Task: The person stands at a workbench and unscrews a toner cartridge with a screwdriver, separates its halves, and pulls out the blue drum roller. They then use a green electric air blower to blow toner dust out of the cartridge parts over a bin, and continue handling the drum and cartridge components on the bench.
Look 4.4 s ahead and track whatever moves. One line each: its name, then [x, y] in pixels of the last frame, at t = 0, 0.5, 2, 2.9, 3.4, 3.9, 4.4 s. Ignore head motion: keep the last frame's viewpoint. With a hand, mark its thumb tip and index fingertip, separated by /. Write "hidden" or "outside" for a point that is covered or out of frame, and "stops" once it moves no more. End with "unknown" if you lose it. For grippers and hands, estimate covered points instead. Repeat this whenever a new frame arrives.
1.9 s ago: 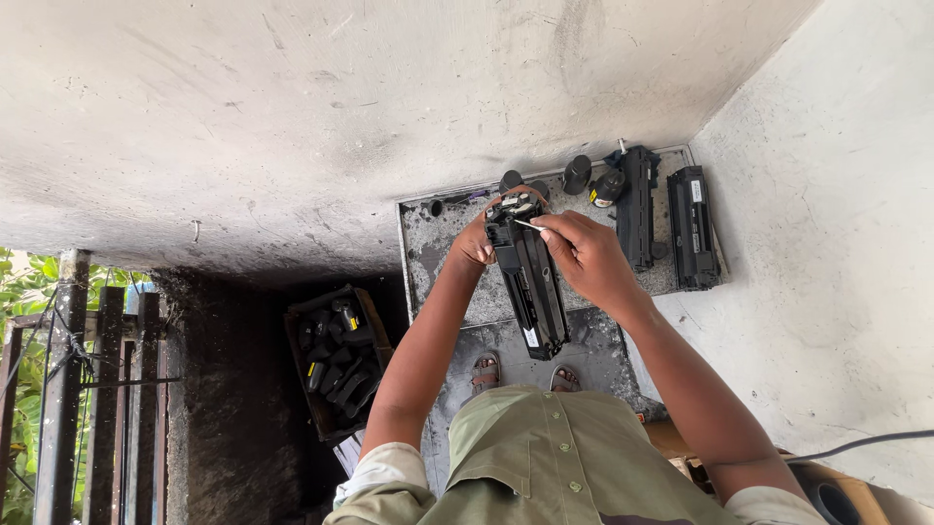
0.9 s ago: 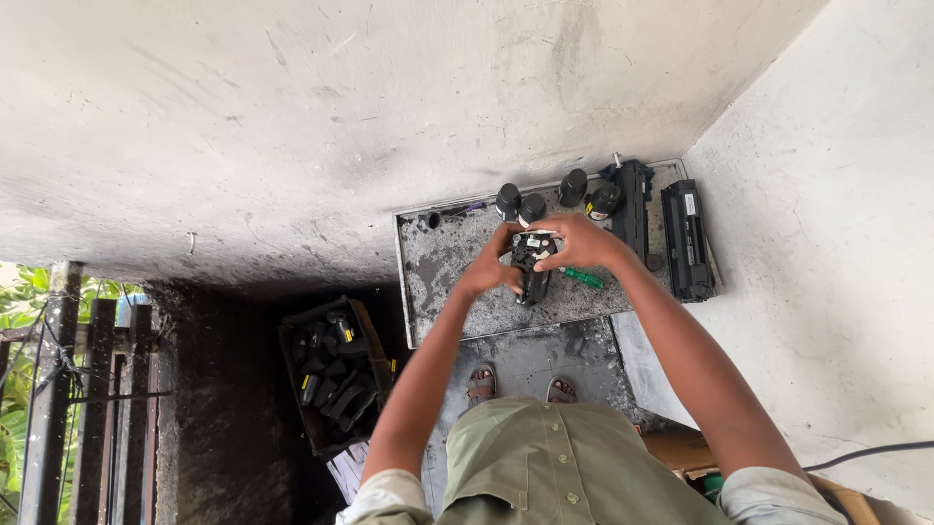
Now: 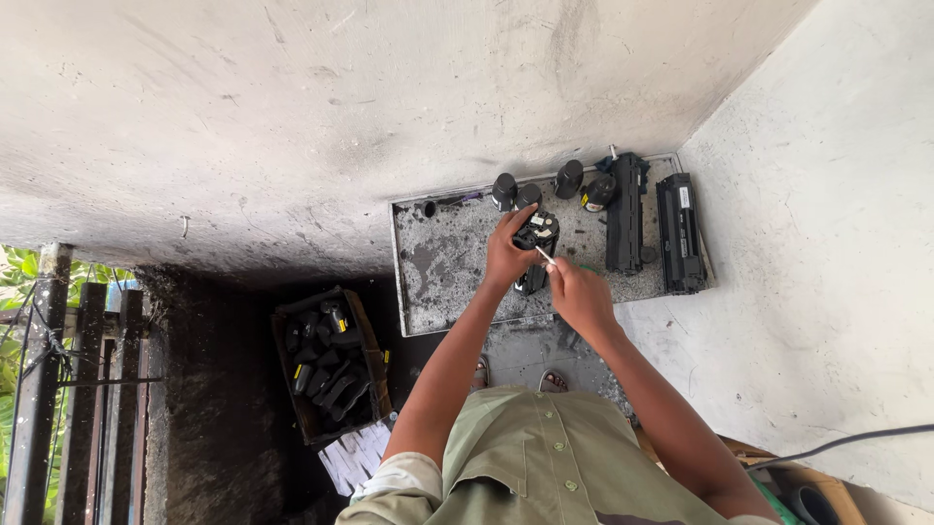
black toner cartridge (drum housing): [536, 251] [536, 250] [539, 247] [537, 251] [497, 262] [490, 269] [491, 274]
small silver metal tool: [546, 255] [544, 252] [548, 244] [594, 188] [608, 274] [547, 291] [579, 227]
left hand: [548, 256]/[534, 205] [545, 255]/[534, 204] [547, 254]/[545, 202] [539, 253]/[537, 201] [487, 268]/[463, 227] [469, 271]/[443, 237] [474, 281]/[447, 243]
right hand: [553, 265]/[557, 268] [548, 262]/[554, 269] [552, 250]/[555, 263] [585, 190]/[577, 199] [601, 264]/[604, 261] [539, 290]/[546, 285] [576, 228]/[583, 221]

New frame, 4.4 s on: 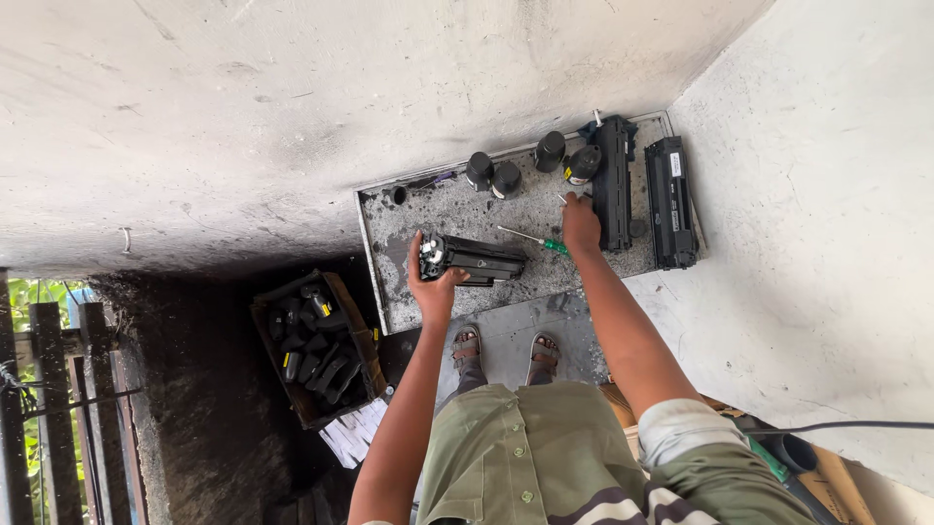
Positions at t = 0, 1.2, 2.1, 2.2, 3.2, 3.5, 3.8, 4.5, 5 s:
black toner cartridge (drum housing): [473, 260] [482, 253] [516, 240] [519, 240] [525, 269] [506, 262] [477, 268] [486, 278] [492, 297]
black cartridge half with developer roller: hidden hidden [485, 250] [487, 252] [424, 256] [431, 230] [436, 228] [430, 233] [430, 233]
blue drum roller: hidden hidden [508, 244] [512, 243] [529, 258] [503, 258] [475, 262] [483, 267] [482, 297]
left hand: [456, 269]/[422, 229] [470, 276]/[425, 249] [514, 261]/[484, 231] [505, 264]/[482, 233] [431, 273]/[425, 224] [418, 254]/[436, 213] [420, 223]/[436, 211] [467, 295]/[465, 264] [496, 317]/[469, 302]
right hand: [560, 199]/[567, 190] [521, 232]/[507, 242] [499, 242]/[511, 207] [508, 237]/[516, 208] [516, 278]/[510, 232] [508, 271]/[491, 238] [487, 269]/[467, 246] [556, 233]/[561, 225] [550, 228]/[555, 216]

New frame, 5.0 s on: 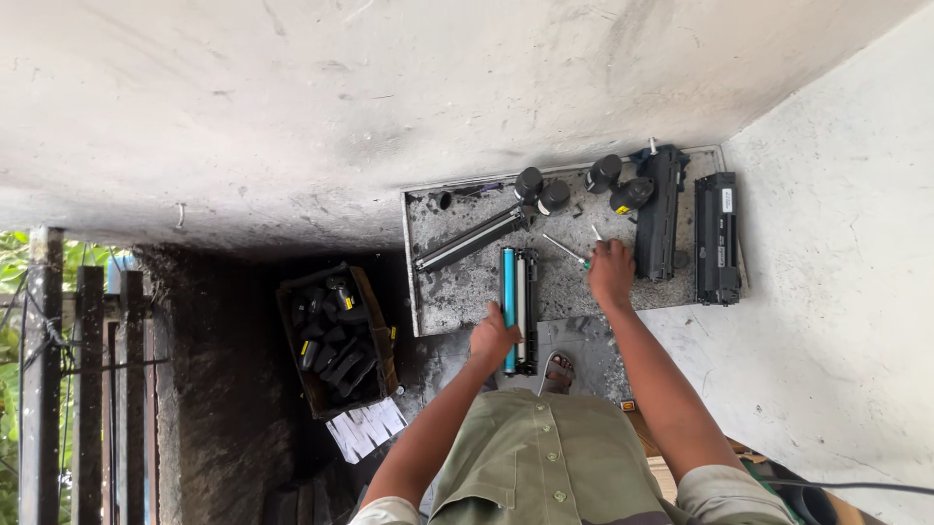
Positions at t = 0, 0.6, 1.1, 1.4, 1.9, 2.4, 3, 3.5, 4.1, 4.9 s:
black toner cartridge (drum housing): [520, 311] [524, 311] [528, 316] [528, 310] [527, 315] [535, 338] stops
blue drum roller: [509, 309] [514, 311] [519, 319] [520, 317] [520, 320] [524, 339] stops
small purple screwdriver: [489, 185] [489, 185] hidden hidden hidden [535, 249] hidden hidden hidden hidden
left hand: [521, 331]/[496, 312] [516, 289]/[492, 243] [524, 284]/[507, 248] [532, 296]/[525, 263] [532, 292]/[523, 265] [530, 287]/[506, 269] stops
right hand: [587, 249]/[594, 237] [536, 230]/[536, 225] [492, 191]/[488, 178] [492, 191]/[489, 189] [490, 191]/[489, 187] [542, 249]/[538, 241] [532, 269]/[528, 269] [533, 271]/[528, 270] [541, 288]/[528, 274] [528, 282]/[516, 270]

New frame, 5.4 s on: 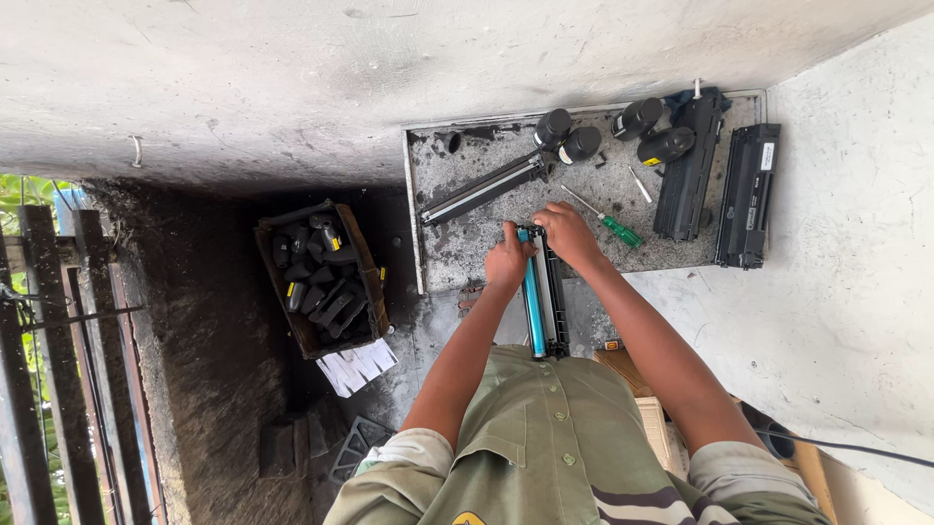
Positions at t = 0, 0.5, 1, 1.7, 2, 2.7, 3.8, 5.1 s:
black toner cartridge (drum housing): [544, 293] [545, 293] [543, 291] [544, 291] [542, 290] [539, 289] [554, 242] [524, 227]
blue drum roller: [531, 293] [531, 293] [530, 292] [530, 291] [530, 292] [528, 292] [555, 239] [605, 199]
left hand: [537, 240]/[513, 227] [536, 238]/[512, 228] [536, 236]/[514, 227] [535, 237]/[513, 227] [534, 237]/[513, 228] [529, 232]/[506, 216] [544, 213]/[560, 212] [497, 198]/[532, 185]
right hand: [540, 221]/[533, 217] [547, 239]/[537, 223] [549, 214]/[536, 207] [542, 218]/[529, 211] [541, 217]/[531, 210] [541, 222]/[539, 202] [570, 222]/[567, 217] [601, 209]/[609, 195]

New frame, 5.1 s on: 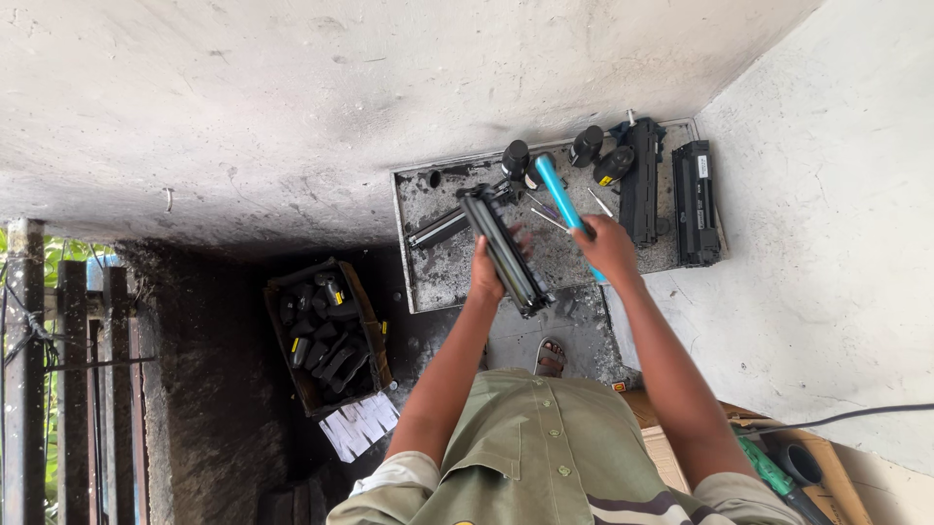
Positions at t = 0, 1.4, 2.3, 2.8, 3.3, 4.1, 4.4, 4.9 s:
black toner cartridge (drum housing): [504, 251] [494, 264] [426, 249] [491, 295] [514, 280] [515, 276] stops
blue drum roller: [572, 219] [545, 221] stops
green-handled screwdriver: [563, 227] [563, 227] [563, 227] [563, 227] [578, 197] [599, 217] [591, 253] [583, 252]
thin black charge roller: [506, 249] [492, 257] [528, 262] [544, 227] stops
left hand: [477, 226]/[508, 214] [448, 264]/[485, 235] [414, 237]/[424, 215] [502, 292]/[493, 280] [530, 272]/[531, 251] [483, 311]/[490, 269] [484, 307]/[478, 256] [474, 305]/[460, 261]
right hand: [570, 228]/[576, 217] [498, 280]/[497, 267] [553, 267]/[551, 260] [564, 217]/[565, 202] [587, 207]/[581, 203] [609, 239]/[609, 228] [602, 268]/[603, 259] [587, 262]/[596, 257]

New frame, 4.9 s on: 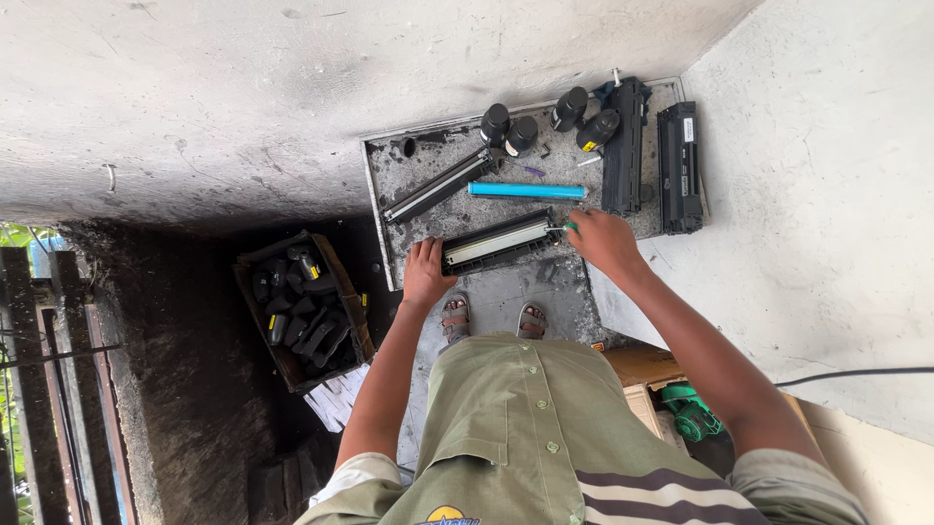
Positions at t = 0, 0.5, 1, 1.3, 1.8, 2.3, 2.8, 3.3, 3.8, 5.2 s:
green-handled screwdriver: [569, 226] [564, 192] hidden hidden hidden hidden hidden hidden [585, 215] [594, 270]
left hand: [455, 277]/[440, 233] [457, 278]/[446, 233] [456, 276]/[446, 231] [455, 274]/[446, 228] [456, 268]/[444, 220] [453, 266]/[443, 220] [453, 265]/[445, 219] [458, 264]/[449, 219] [508, 239]/[514, 227] [495, 231]/[489, 219]
right hand: [570, 231]/[579, 226] [557, 214]/[558, 212] [562, 220]/[563, 221] [560, 215]/[562, 216] [552, 223]/[555, 215] [561, 225]/[560, 216] [556, 220]/[559, 207] [571, 221]/[571, 217] [589, 221]/[593, 206] [598, 282]/[607, 270]

